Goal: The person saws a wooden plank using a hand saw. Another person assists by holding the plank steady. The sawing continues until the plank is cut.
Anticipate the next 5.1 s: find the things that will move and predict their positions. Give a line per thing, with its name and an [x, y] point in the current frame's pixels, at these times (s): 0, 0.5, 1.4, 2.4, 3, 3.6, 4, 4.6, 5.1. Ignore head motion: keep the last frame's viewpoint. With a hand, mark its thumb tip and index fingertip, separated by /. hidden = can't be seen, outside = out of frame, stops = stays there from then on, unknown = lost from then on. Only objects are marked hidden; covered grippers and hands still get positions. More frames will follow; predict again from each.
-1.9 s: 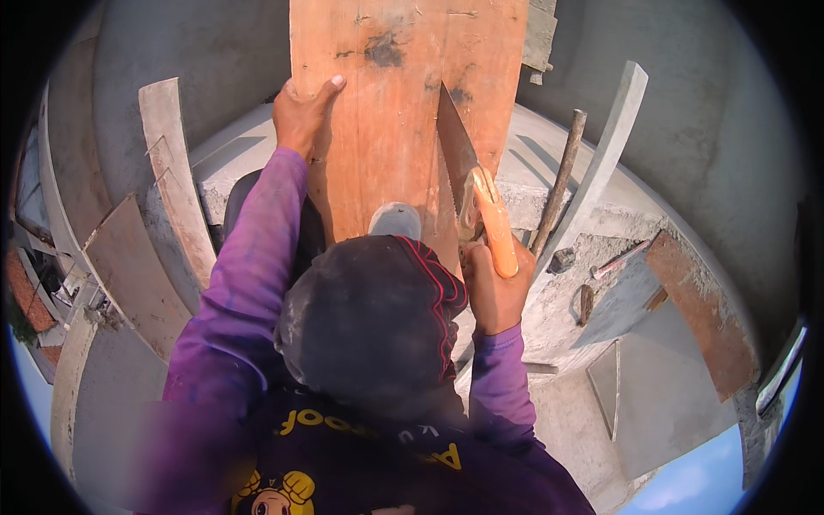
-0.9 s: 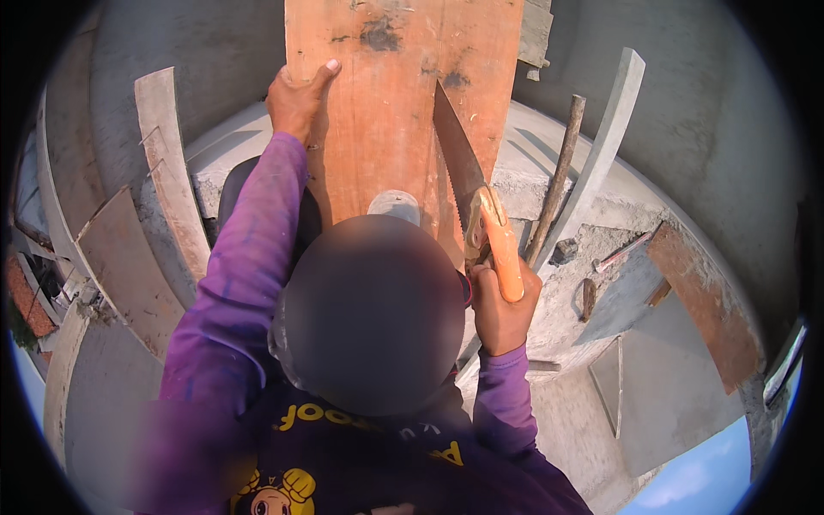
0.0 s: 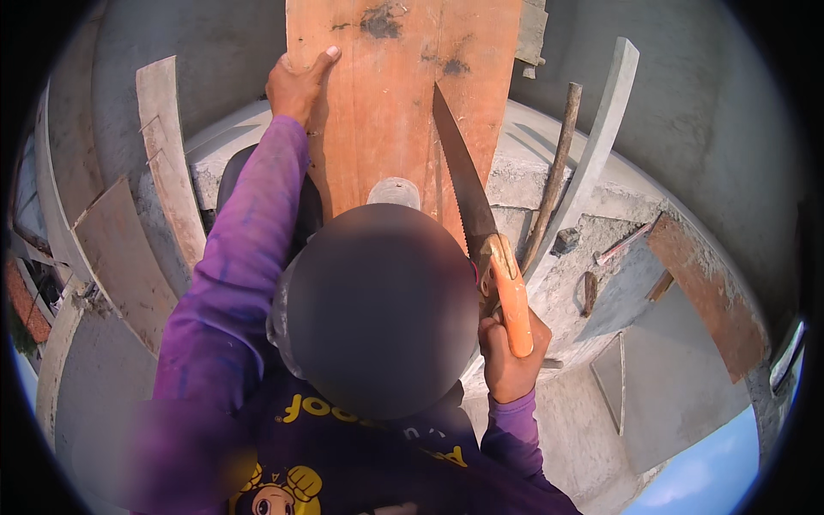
hand saw with orange handle: [483, 232] [484, 245] [480, 242] [472, 249] [457, 173] [455, 167] [471, 183] [460, 185] [475, 165]
wide orange wooden plank: [390, 84] [389, 83] [391, 83] [389, 85] [394, 79] [399, 79] [404, 81] [395, 77] [420, 69]
left hand: [335, 49]/[311, 53] [337, 48]/[311, 55] [336, 49]/[311, 55] [333, 48]/[312, 52] [340, 44]/[316, 48] [342, 45]/[322, 46] [343, 45]/[322, 47] [336, 66]/[313, 70] [356, 64]/[335, 64]
right hand: [487, 306]/[484, 294] [485, 321]/[482, 300] [480, 315]/[478, 302] [468, 315]/[469, 287] [453, 237]/[454, 227] [453, 232]/[454, 228] [463, 242]/[464, 237] [458, 237]/[457, 228] [469, 196]/[473, 183]

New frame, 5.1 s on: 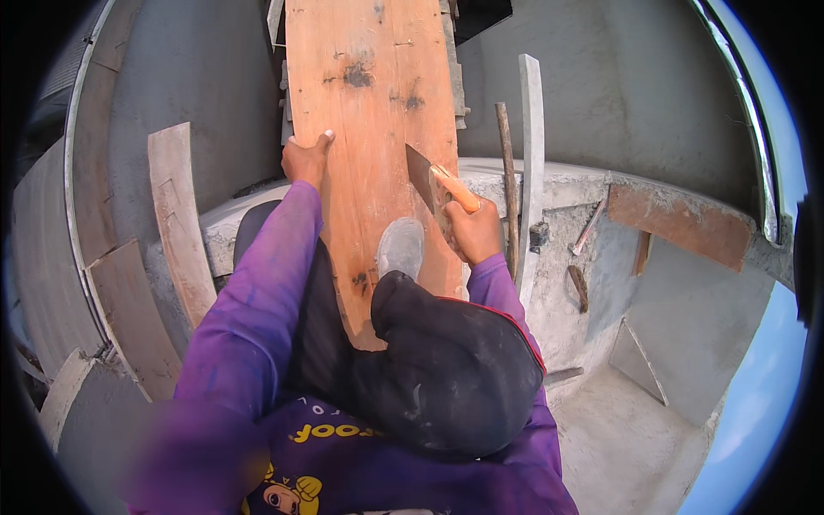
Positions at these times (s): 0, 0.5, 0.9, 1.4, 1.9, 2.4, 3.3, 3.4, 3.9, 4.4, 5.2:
hand saw with orange handle: [439, 182] [432, 148] [456, 197] [441, 190] [436, 174] [439, 172] [444, 199] [435, 176] [427, 184] [425, 190] [435, 218]
wide orange wooden plank: [373, 129] [366, 105] [361, 101] [358, 109] [364, 110] [365, 111] [366, 115] [370, 113] [367, 115] [361, 118] [361, 105]
right hand: [443, 205]/[441, 198] [438, 181]/[437, 178] [473, 243]/[469, 240] [457, 237]/[453, 232] [451, 219]/[447, 214] [451, 222]/[448, 218] [458, 249]/[454, 244] [443, 225]/[444, 227] [438, 232]/[439, 233] [439, 241]/[439, 240] [448, 269]/[444, 258]

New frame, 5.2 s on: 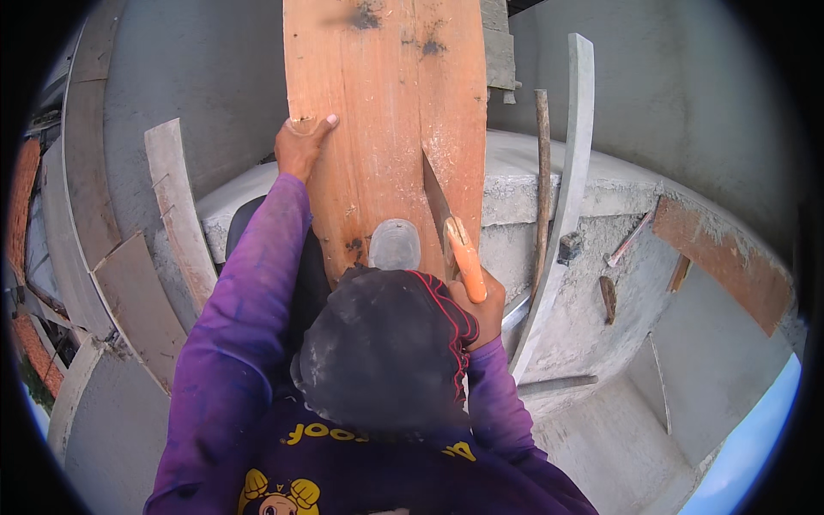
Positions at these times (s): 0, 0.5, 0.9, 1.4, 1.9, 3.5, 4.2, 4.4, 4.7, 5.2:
hand saw with orange handle: [451, 228] [441, 214] [444, 212] [449, 213] [448, 216] [447, 228] [451, 216] stops
wide orange wooden plank: [385, 84] [386, 72] [391, 78] [386, 82] [385, 80] [397, 76] [404, 68] [404, 67] [406, 70] [398, 84]
left hand: [336, 118]/[314, 119] [331, 162]/[302, 156] [332, 164]/[308, 154] [326, 151]/[312, 150] [328, 143]/[325, 143] [301, 132]/[298, 136] [299, 130]/[299, 136] [299, 130]/[298, 136] [301, 130]/[300, 135] [314, 142]/[304, 147]
right hand: [455, 290]/[454, 275] [434, 259]/[443, 246] [434, 253]/[453, 237] [443, 253]/[463, 235] [444, 257]/[464, 237] [439, 285]/[457, 268] [442, 279]/[462, 259] [442, 278]/[462, 259] [442, 280]/[463, 263] [444, 268]/[469, 237]

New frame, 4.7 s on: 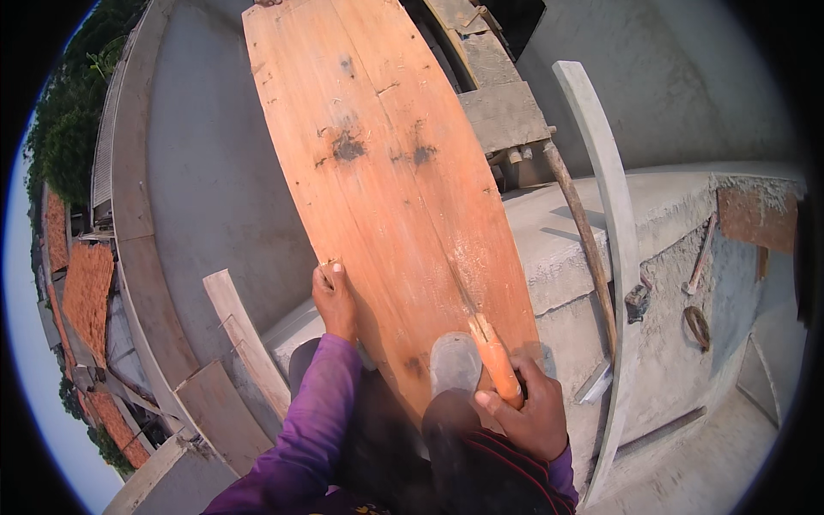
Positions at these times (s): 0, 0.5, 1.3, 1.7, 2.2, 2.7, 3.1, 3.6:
hand saw with orange handle: [480, 330] [479, 332] [476, 314] [470, 277] [470, 281] [480, 312] [487, 307] [486, 320]
wide orange wooden plank: [390, 197] [389, 213] [381, 231] [383, 201] [380, 223] stops
left hand: [335, 265]/[337, 268] [352, 272]/[347, 275] [370, 257]/[365, 260] [359, 225]/[352, 227] [447, 277]/[416, 242] stops
right hand: [477, 397]/[502, 372] [481, 383]/[506, 342] [491, 345]/[497, 311] [479, 306]/[483, 271] [473, 314]/[489, 275] [493, 372]/[504, 324] [503, 374]/[505, 331] [500, 382]/[506, 338]

